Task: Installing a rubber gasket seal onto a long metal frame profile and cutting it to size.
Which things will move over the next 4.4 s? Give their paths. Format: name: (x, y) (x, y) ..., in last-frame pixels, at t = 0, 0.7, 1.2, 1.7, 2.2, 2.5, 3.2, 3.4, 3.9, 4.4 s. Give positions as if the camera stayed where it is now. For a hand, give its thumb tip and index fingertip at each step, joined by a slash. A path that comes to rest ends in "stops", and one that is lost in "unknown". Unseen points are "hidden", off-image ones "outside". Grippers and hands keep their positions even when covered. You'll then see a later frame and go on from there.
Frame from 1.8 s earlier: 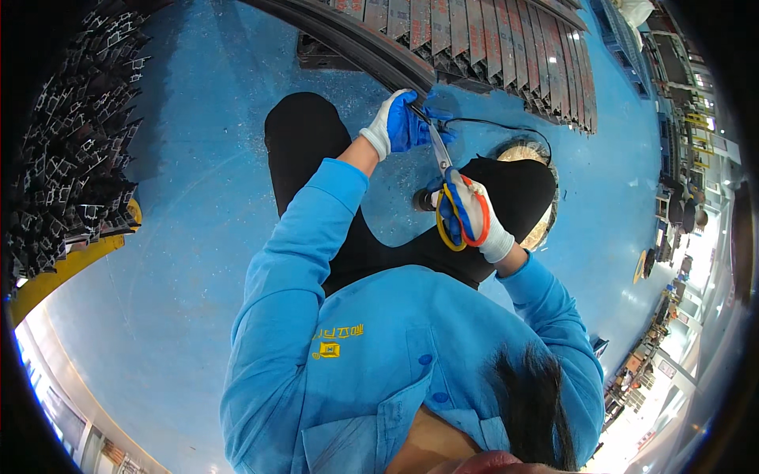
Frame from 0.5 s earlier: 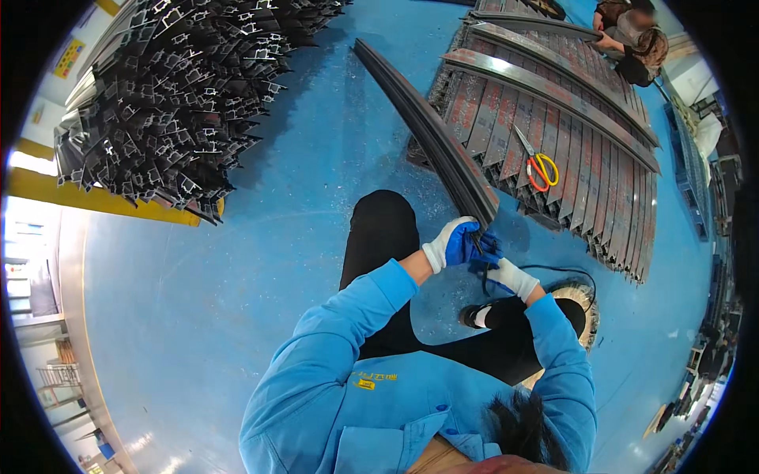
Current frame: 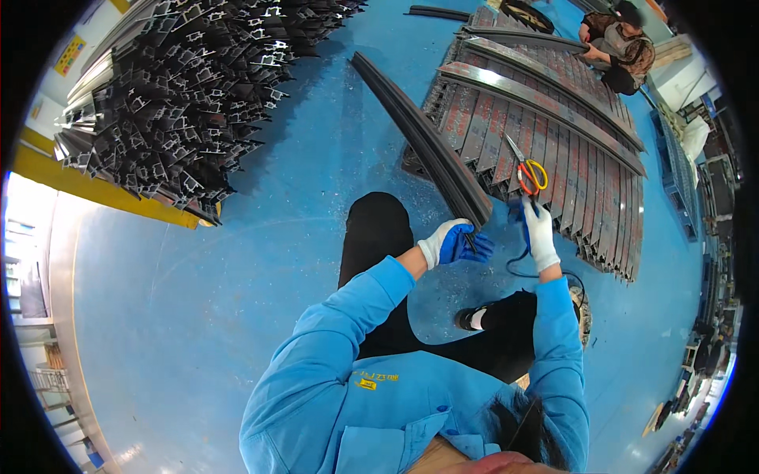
long dark metal frame profile: (429, 142) (451, 175) (535, 117) (429, 15) outside outside hidden hidden hidden hidden
long dark metal frame profile: (550, 107) (550, 107) (550, 107) (550, 107) (550, 107) (550, 107) (550, 107) (550, 107) (550, 107) (571, 130)
black rubber gasket strip: (516, 258) (539, 297) (548, 309) (559, 282) (489, 108) (380, 87) (539, 186) (560, 212) (517, 243) (526, 198)
left hand: (470, 224)/(486, 229) (432, 150)/(455, 154) (554, 172)/(556, 165) (441, 60)/(415, 43) (145, 7)/(156, 15) (148, 25)/(114, 23) (163, 18)/outside (148, 36)/(148, 17) (349, 33)/(358, 9) (441, 95)/(456, 69)
right hand: (517, 206)/(516, 207) (514, 249)/(516, 237) (582, 337)/(598, 313) (608, 247)/(626, 208) outside outside (591, 116)/(584, 122) (598, 156)/(592, 159) (556, 193)/(550, 192) (514, 207)/(514, 201)

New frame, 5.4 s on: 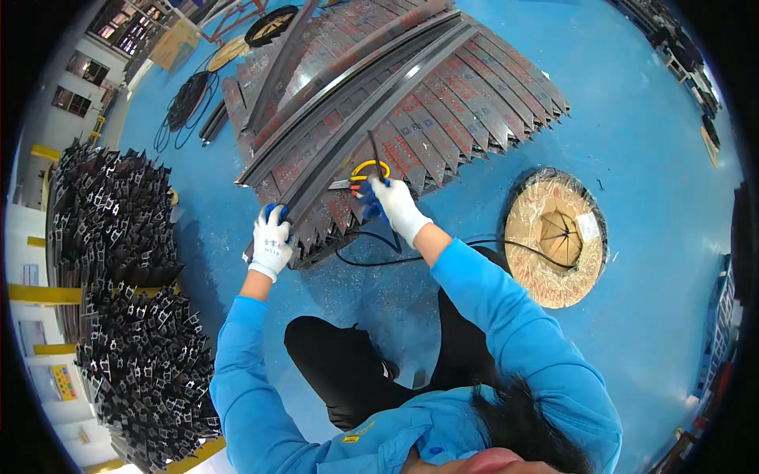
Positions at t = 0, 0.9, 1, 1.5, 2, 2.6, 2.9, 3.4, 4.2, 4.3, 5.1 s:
long dark metal frame profile: (362, 124) (387, 192) (389, 188) (379, 199) (346, 224) (348, 234) (314, 286) (291, 317) (292, 313) (295, 313) (305, 308)
black rubber gasket strip: (362, 235) (369, 280) (368, 280) (361, 269) (367, 260) (349, 277) (350, 317) (356, 289) (347, 297) stops
left hand: (286, 241)/(284, 230) (266, 293)/(246, 280) (255, 298)/(236, 284) (224, 324)/(206, 314) (256, 290)/(264, 273) (265, 262)/(276, 258) (273, 274)/(285, 263) (289, 309)/(299, 298) (329, 329)/(344, 314) (330, 328)/(344, 314) (340, 323)/(349, 313)
right hand: (365, 190)/(368, 195) (359, 183)/(348, 192) (364, 176)/(351, 185) (449, 139)/(420, 135) (434, 150)/(427, 150) (438, 213)/(433, 198) (354, 308)/(346, 289) (365, 322)/(363, 313) (359, 298)/(360, 290) (367, 290)/(365, 281) (384, 302)/(380, 301)

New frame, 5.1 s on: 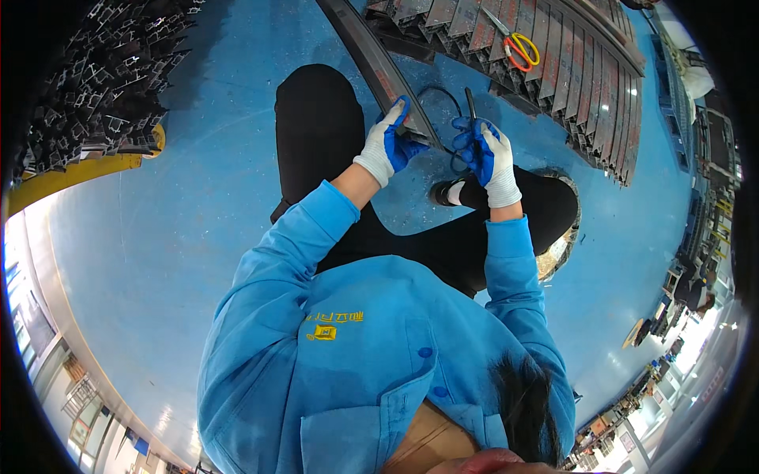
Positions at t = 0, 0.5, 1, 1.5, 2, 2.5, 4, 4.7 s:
long dark metal frame profile: (374, 59) (376, 62) (380, 63) (381, 62) (381, 63) (381, 63) (373, 56) (373, 33)
black rubber gasket strip: (444, 91) (451, 94) (456, 97) (458, 98) (459, 102) (460, 104) (460, 112) (417, 131)
left hand: (400, 102)/(409, 103) (401, 99)/(412, 101) (404, 96)/(419, 98) (405, 95)/(420, 97) (403, 95)/(417, 96) (408, 98)/(416, 102) (391, 82)/(408, 90) (397, 56)/(415, 64)
right hand: (477, 126)/(466, 122) (468, 143)/(469, 132) (462, 155)/(468, 146) (463, 162)/(470, 155) (463, 171)/(468, 162) (462, 177)/(466, 168) (441, 160)/(441, 129) (457, 137)/(451, 106)

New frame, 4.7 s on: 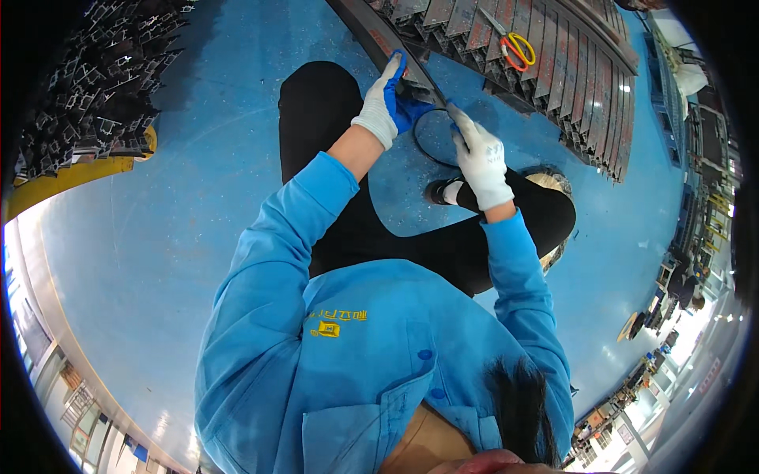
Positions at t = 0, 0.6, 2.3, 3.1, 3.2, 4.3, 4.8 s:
long dark metal frame profile: (374, 32) (374, 22) (370, 18) stops
black rubber gasket strip: (417, 130) (415, 136) (431, 139) (456, 147) (456, 143) (438, 79) (437, 78)
left hand: (398, 55)/(415, 63) (397, 41)/(414, 50) (399, 39)/(411, 46) (404, 43)/(413, 53) (401, 43)/(411, 53) unknown
right hand: (457, 136)/(452, 105) (460, 119)/(453, 88) (453, 104)/(444, 76) (458, 111)/(450, 81) (460, 117)/(454, 86) (457, 114)/(449, 89) (453, 109)/(446, 84)

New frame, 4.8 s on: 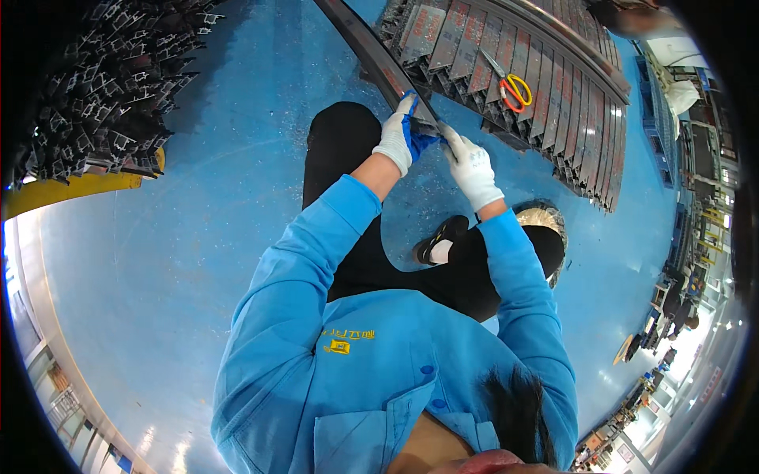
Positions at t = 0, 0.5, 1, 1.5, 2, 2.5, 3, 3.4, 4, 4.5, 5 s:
long dark metal frame profile: (377, 59) (377, 57) (384, 58) (384, 57) (375, 53) (384, 51) (396, 57) (394, 60) (385, 65) (366, 59) (360, 56)
black rubber gasket strip: (439, 123) (443, 131) (456, 136) (457, 136) (452, 134) (454, 126) (521, 170) (546, 202) (508, 172) (509, 189) (507, 183)
left hand: (408, 92)/(417, 101) (410, 95)/(420, 103) (417, 93)/(425, 102) (417, 93)/(425, 101) (416, 97)/(426, 105) (420, 93)/(431, 102) (417, 88)/(435, 95) (413, 94)/(431, 100) (405, 107)/(430, 114) (406, 116)/(420, 121) (402, 119)/(416, 122)
right hand: (452, 153)/(447, 129) (455, 160)/(449, 135) (463, 162)/(461, 138) (466, 167)/(463, 141) (463, 165)/(458, 142) (465, 158)/(462, 132) (597, 215)/(597, 212) (662, 272)/(672, 268) (456, 173)/(456, 151) (442, 170)/(439, 145) (441, 177)/(438, 151)

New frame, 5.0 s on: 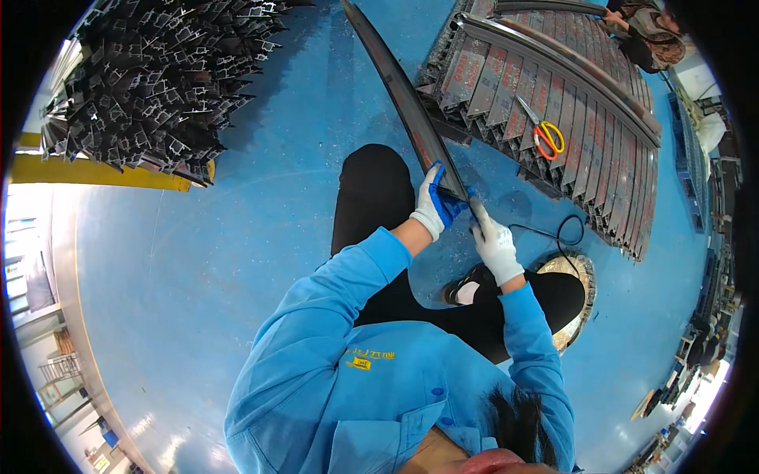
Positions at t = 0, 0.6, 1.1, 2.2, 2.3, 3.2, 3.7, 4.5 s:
scissors with red and yellow handles: (542, 132) (542, 132) (542, 132) (532, 151) (530, 167) (514, 242) stops
long dark metal frame profile: (404, 100) (403, 103) (405, 105) (420, 142) (426, 144) (426, 152) stops
black rubber gasket strip: (534, 230) (530, 237) (527, 235) (493, 236) (496, 235) (488, 247) stops
left hand: (440, 163)/(452, 167) (433, 174)/(448, 176) (434, 179)/(449, 179) (431, 191)/(452, 198) (437, 189)/(460, 200) (443, 185)/(464, 196) stops
right hand: (473, 221)/(471, 195) (469, 223)/(464, 200) (465, 222)/(463, 199) (526, 152)/(537, 145) (524, 170)/(532, 158) (514, 248)/(512, 242) (516, 245)/(511, 236) (518, 245)/(512, 235)

